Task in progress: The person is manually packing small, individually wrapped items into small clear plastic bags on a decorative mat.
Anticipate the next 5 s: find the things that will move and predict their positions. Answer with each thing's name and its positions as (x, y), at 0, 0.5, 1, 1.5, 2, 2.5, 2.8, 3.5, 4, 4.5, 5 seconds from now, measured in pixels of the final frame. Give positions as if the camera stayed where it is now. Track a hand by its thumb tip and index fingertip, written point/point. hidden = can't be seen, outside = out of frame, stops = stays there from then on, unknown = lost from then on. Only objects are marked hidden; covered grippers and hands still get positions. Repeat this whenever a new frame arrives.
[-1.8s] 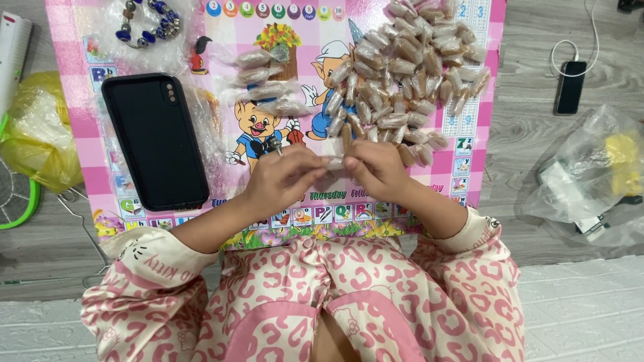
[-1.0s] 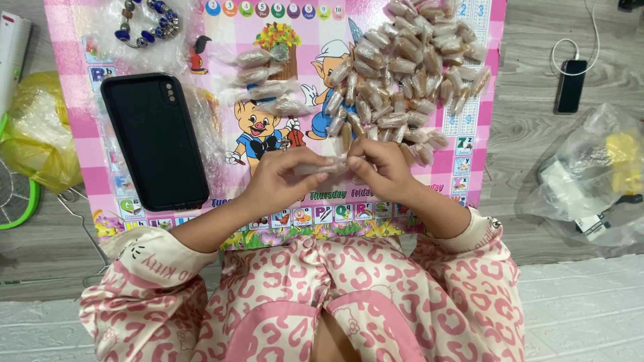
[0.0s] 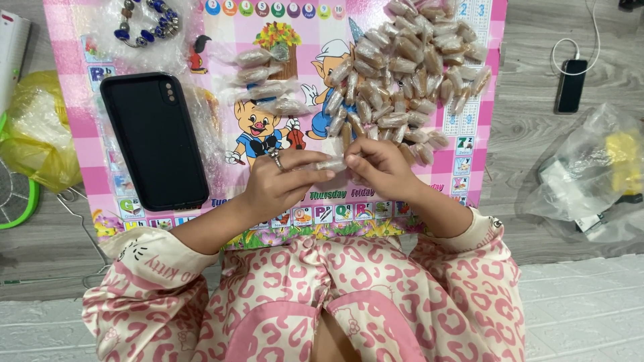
brown candy in clear wrapper: (328, 164) (332, 163) (315, 167) (313, 163) (323, 161) (325, 171) (327, 167) (327, 169) (330, 168) (328, 176) (335, 199)
left hand: (315, 173)/(330, 175) (321, 173)/(326, 168) (322, 181)/(326, 163) (302, 162)/(323, 158) (317, 168)/(319, 154) (325, 179)/(326, 161) (325, 176)/(328, 160) (312, 165)/(328, 185) (315, 173)/(331, 176) (325, 185)/(329, 163) (325, 200)/(342, 214)
right hand: (350, 155)/(347, 168) (348, 155)/(346, 166) (348, 172)/(344, 176) (341, 172)/(336, 177) (353, 159)/(342, 173) (338, 170)/(341, 179) (347, 164)/(347, 173) (346, 179)/(348, 157) (345, 183)/(341, 166) (346, 163)/(347, 178) (346, 224)/(350, 206)

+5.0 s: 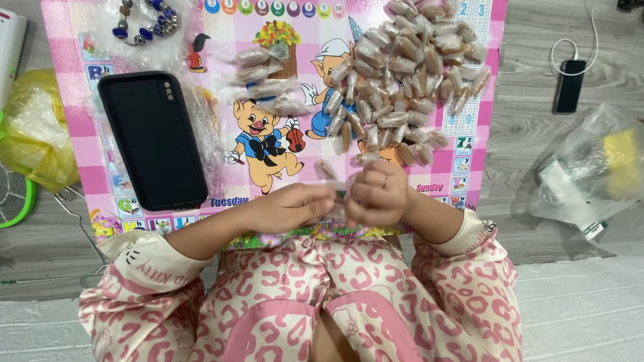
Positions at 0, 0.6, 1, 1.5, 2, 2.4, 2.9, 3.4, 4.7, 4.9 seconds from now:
brown candy in clear wrapper: (335, 199) (335, 188) (329, 189) (324, 181) (330, 185) (284, 104) (286, 114) stops
left hand: (325, 200)/(342, 214) (325, 183)/(334, 190) (326, 181)/(326, 210) (330, 189)/(325, 173) (327, 185)/(320, 200) (296, 130)/(287, 114) (215, 131)/(186, 122) (202, 132)/(201, 138) (216, 151)/(213, 148) (222, 151)/(214, 147)
right hand: (346, 225)/(350, 206) (343, 189)/(343, 184) (336, 202)/(334, 180) (339, 171)/(344, 174) (333, 201)/(339, 188) (374, 158)/(357, 138) (333, 166)/(331, 159) (334, 165)/(328, 158) stops

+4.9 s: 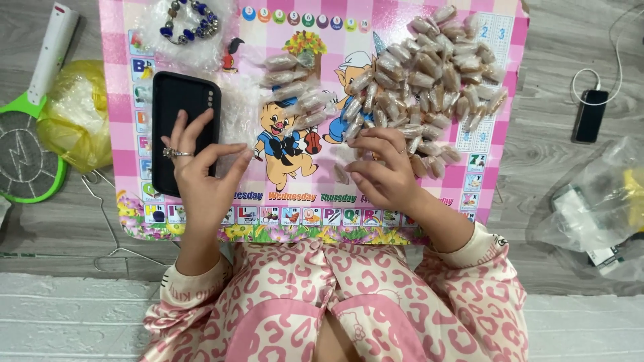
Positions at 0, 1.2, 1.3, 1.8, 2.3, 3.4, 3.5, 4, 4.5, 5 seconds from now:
clear plastic wrapper sheet: (240, 123) (240, 131) (240, 126) (318, 164) (359, 158) (356, 132) (354, 135) (335, 126) (347, 164) (351, 170)
small brown wrapped candy: (341, 174) (341, 174) (341, 174) (341, 174) (341, 174) (341, 174) (341, 174) (346, 178) (359, 162) (359, 162)
left hand: (249, 149)/(243, 145) (224, 136)/(223, 135) (228, 140)/(226, 143) (294, 184)/(290, 183) (353, 168)/(354, 159) (320, 141)/(320, 153) (318, 137)/(318, 152) (321, 138)/(318, 149) (342, 175)/(341, 151) (352, 170)/(352, 155)
right hand: (351, 173)/(345, 168) (349, 174)/(344, 169) (350, 176)/(343, 169) (366, 188)/(346, 175) (365, 157)/(365, 151) (410, 138)/(401, 147) (404, 141)/(395, 149) (336, 180)/(345, 173) (360, 165)/(360, 151) (359, 169)/(363, 154)

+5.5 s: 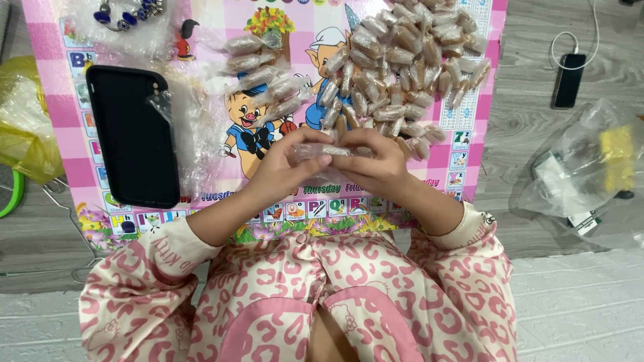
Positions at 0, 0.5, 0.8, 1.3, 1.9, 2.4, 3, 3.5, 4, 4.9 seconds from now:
clear plastic wrapper sheet: (322, 161) (327, 159) (326, 165) (325, 171) (328, 174) (336, 182) (336, 178) (336, 178) (330, 168) (331, 151)
small brown wrapped candy: hidden hidden hidden (332, 116) (332, 116) (332, 116) (332, 116) (332, 116) (331, 122) (328, 156)
left hand: (327, 161)/(330, 142) (318, 151)/(319, 134) (323, 156)/(324, 144) (322, 157)/(317, 155) (330, 166)/(317, 167) (322, 180)/(301, 182) (322, 170)/(303, 174) (324, 164)/(306, 175) (321, 155)/(306, 169) (301, 135)/(320, 135)
right hand: (335, 159)/(329, 161) (360, 166)/(348, 141) (340, 164)/(339, 147) (331, 158)/(330, 151) (327, 161)/(323, 147) (365, 101)/(365, 86) (397, 80)/(392, 62) (347, 121)/(350, 104) (324, 140)/(322, 124) (335, 164)/(338, 162)

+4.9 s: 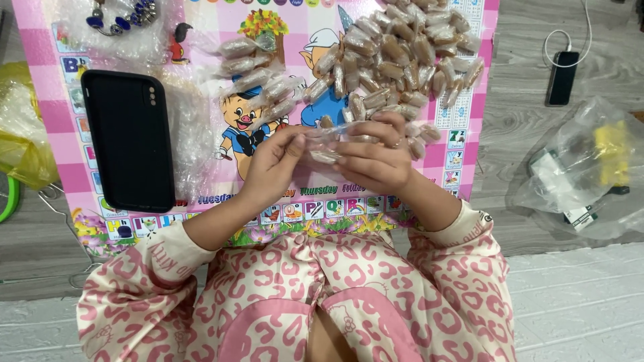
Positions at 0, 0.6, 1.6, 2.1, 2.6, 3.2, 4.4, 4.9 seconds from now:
clear plastic wrapper sheet: (327, 151) (320, 156) (321, 163) (322, 161) (328, 158) stops
left hand: (297, 136)/(316, 135) (324, 163)/(321, 136) (323, 159)/(321, 139) (321, 159)/(324, 145) (317, 151)/(322, 131) (321, 160)/(321, 140) (310, 154)/(324, 142) (309, 151)/(324, 141)
right hand: (331, 164)/(335, 162) (332, 152)/(331, 147) (343, 167)/(337, 166) (340, 164)/(330, 163) (341, 160)/(337, 145) (339, 161)/(341, 144) (350, 148)/(343, 147) (354, 143)/(343, 144)

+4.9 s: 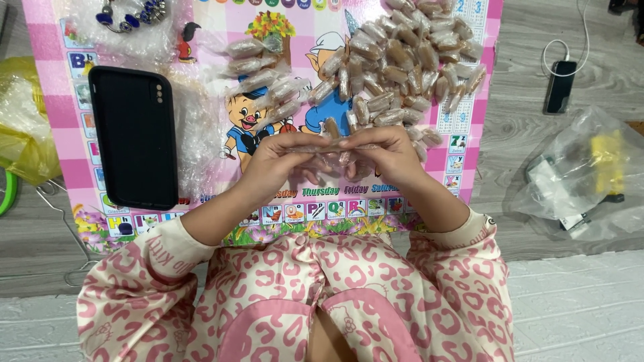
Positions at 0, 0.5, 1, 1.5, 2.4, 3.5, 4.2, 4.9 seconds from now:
clear plastic wrapper sheet: (330, 157) (330, 155) (335, 155) (344, 161) (333, 164) (332, 168) (320, 152) (329, 159)
small brown wrapped candy: (330, 149) (333, 148) (339, 148) (340, 155) (336, 161) (337, 166) (323, 152) (331, 158)
left hand: (312, 151)/(327, 141) (319, 160)/(327, 146) (321, 164)/(326, 154) (321, 166)/(325, 155) (326, 171)/(327, 166) (323, 173)/(328, 168) (311, 154)/(319, 148) (321, 163)/(335, 166)
right hand: (356, 145)/(346, 145) (353, 145)/(345, 152) (362, 142)/(346, 136) (357, 164)/(350, 131) (350, 159)/(340, 158) (347, 176)/(351, 159) (349, 168)/(333, 145) (352, 151)/(346, 157)

